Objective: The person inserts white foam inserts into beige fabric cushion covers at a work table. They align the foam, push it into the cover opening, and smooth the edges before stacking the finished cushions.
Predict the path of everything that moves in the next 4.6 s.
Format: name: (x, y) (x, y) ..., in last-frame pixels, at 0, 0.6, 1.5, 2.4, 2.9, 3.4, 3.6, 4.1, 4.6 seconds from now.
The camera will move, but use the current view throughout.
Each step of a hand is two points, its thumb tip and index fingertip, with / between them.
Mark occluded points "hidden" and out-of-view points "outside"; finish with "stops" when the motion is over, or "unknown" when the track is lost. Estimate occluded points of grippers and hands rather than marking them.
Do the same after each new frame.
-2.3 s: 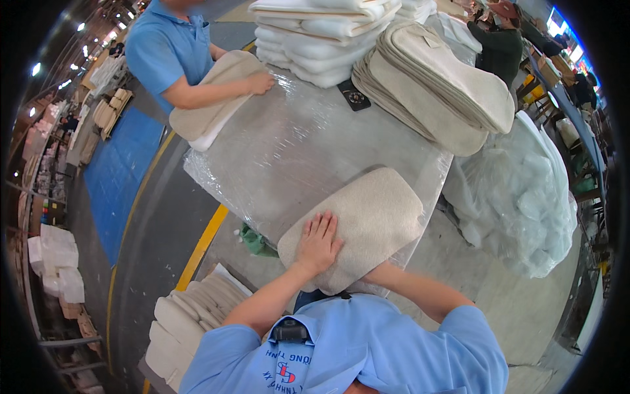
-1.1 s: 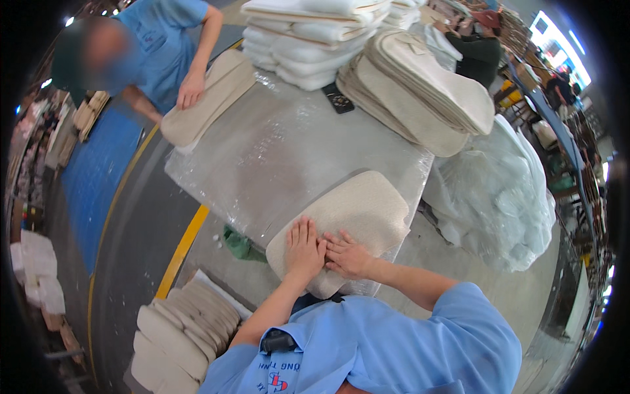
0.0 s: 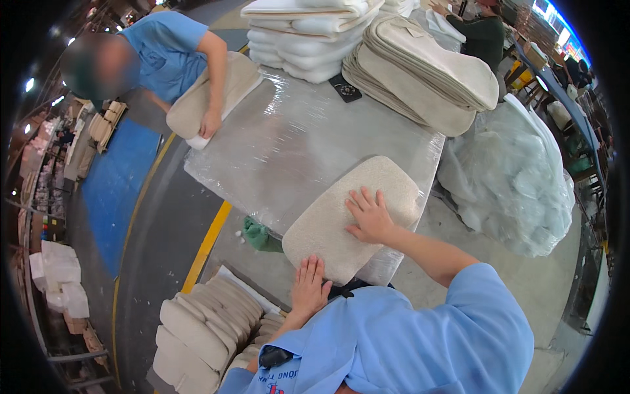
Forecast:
stuffed beige cushion: (350, 221) (352, 216) (349, 216) (357, 232) (352, 252) (353, 198) (366, 220) (361, 213) (353, 227)
left hand: (331, 281)/(320, 257) (287, 249)/(288, 244) (298, 235)/(287, 232) (260, 240)/(278, 243) (296, 256)/(302, 257) (296, 235)/(280, 202) (294, 248)/(287, 216) (274, 236)/(278, 221) (270, 249)/(274, 233)
right hand: (349, 226)/(348, 200) (324, 256)/(322, 228) (344, 203)/(351, 176) (436, 210)/(418, 214) (412, 223)/(410, 230) (458, 169)/(432, 165) (456, 176)/(429, 173) (442, 171)/(422, 171) (432, 187)/(418, 182)

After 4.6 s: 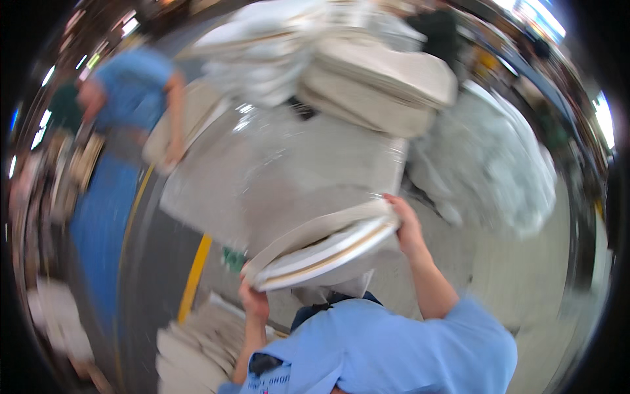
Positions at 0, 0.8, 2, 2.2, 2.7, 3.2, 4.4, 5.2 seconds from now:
stuffed beige cushion: (323, 248) (313, 310) outside outside stops
left hand: (247, 276)/(250, 260) (275, 336)/(275, 326) outside outside outside (303, 346)/(306, 346) (519, 106)/(514, 94) (520, 86)/(516, 71)
right hand: (396, 201)/(383, 197) (335, 271)/(329, 269) (348, 318)/(350, 315) (372, 317)/(374, 313) (323, 333)/(324, 323) (448, 275)/(448, 279) (420, 71)/(411, 70) (392, 82)/(392, 78)

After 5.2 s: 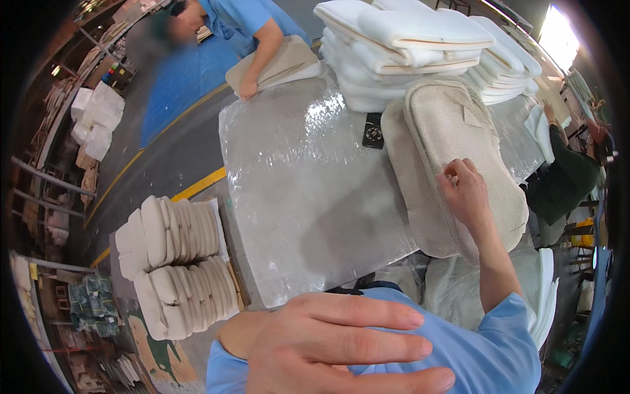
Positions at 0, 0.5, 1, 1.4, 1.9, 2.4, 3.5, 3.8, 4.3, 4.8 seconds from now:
empty beige fabric cover: (465, 163) (451, 168) (352, 232) stops
white foam insert: (425, 29) (425, 29) (425, 29) (425, 29) (427, 23) (403, 20) (283, 231) stops
left hand: outside (373, 269)/(383, 237) (298, 274)/(295, 262) (258, 274)/(259, 272) (277, 264)/(274, 262) (279, 276)/(276, 270) (256, 384)/(260, 382) (280, 377)/(281, 373) (301, 393)/(302, 390) (284, 377)/(287, 377)
right hand: (441, 179)/(447, 174) (430, 165)/(431, 171) (333, 203)/(332, 203) (438, 57)/(434, 66) (439, 16)/(444, 30) (430, 24)/(427, 27) (263, 265)/(269, 261) outside outside (150, 381)/(158, 379)

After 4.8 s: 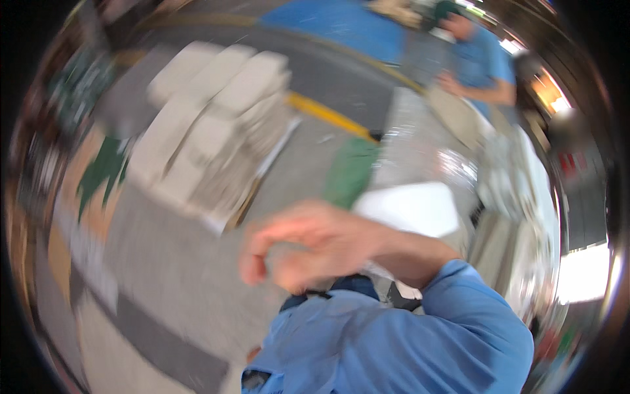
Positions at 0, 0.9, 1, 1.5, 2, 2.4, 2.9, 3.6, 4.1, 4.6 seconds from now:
empty beige fabric cover: (431, 254) (431, 254) (431, 254) (431, 254) (431, 254) (431, 254) (443, 253) stops
white foam insert: (408, 211) (408, 211) (408, 211) (408, 211) (408, 211) (408, 211) (400, 215) (398, 211) (386, 218) (389, 225)
left hand: (266, 334)/(267, 335) (501, 310)/(496, 298) (507, 287)/(507, 278) (499, 226)/(489, 255) (482, 207)/(478, 239) (350, 233)/(343, 237) (352, 222)/(346, 226) (351, 185)/(356, 197) (379, 129)/(382, 145) (380, 152)/(377, 165)
right hand: (267, 285)/(254, 280) (432, 304)/(430, 302) (437, 307)/(435, 305) (390, 307)/(388, 304) (394, 293)/(389, 290) (401, 275)/(390, 271) (429, 255)/(421, 259) (450, 205)/(443, 212) (399, 293)/(398, 285) (405, 300)/(397, 281)

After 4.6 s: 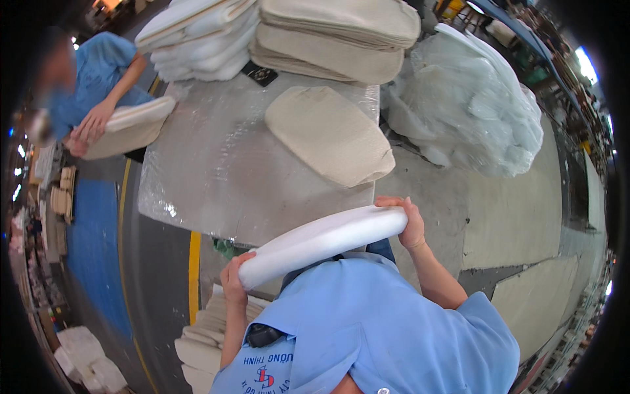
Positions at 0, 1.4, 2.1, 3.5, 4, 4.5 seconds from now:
white foam insert: (323, 241) (311, 218) (311, 213) (303, 222) (303, 232) (314, 260)
left hand: (236, 262)/(250, 256) (303, 236)/(286, 209) (292, 211)/(275, 204) (302, 244)/(282, 221) (295, 253)/(289, 233) (241, 269)/(244, 250)
right hand: (407, 197)/(381, 202) (311, 218)/(303, 193) (302, 253)/(298, 250) (370, 185)/(362, 182) (335, 199)/(337, 198) (394, 180)/(382, 186)

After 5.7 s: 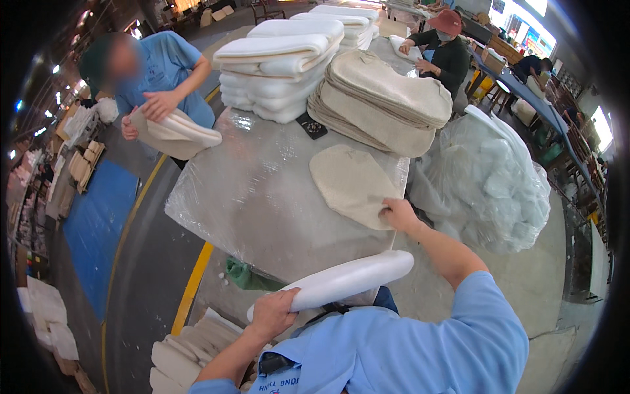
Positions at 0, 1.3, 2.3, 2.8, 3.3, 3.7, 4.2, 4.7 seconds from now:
empty beige fabric cover: (356, 185) (305, 200) (303, 199) (310, 207) (357, 176) (355, 175) (369, 197) (378, 177)
white foam insert: (333, 283) (358, 278) stops
left hand: (296, 310)/(297, 291) (321, 308)/(308, 288) (277, 244)/(273, 242) (310, 231)/(299, 222) (337, 232)/(330, 231) (312, 193)/(304, 185) (329, 209)/(325, 210) (347, 207)/(352, 204)
right hand: (379, 211)/(381, 205) (302, 233)/(297, 232) (290, 258)/(282, 249) (294, 210)/(300, 218) (386, 155)/(378, 153) (423, 173)/(411, 166) (400, 174)/(393, 169) (405, 170)/(401, 164)

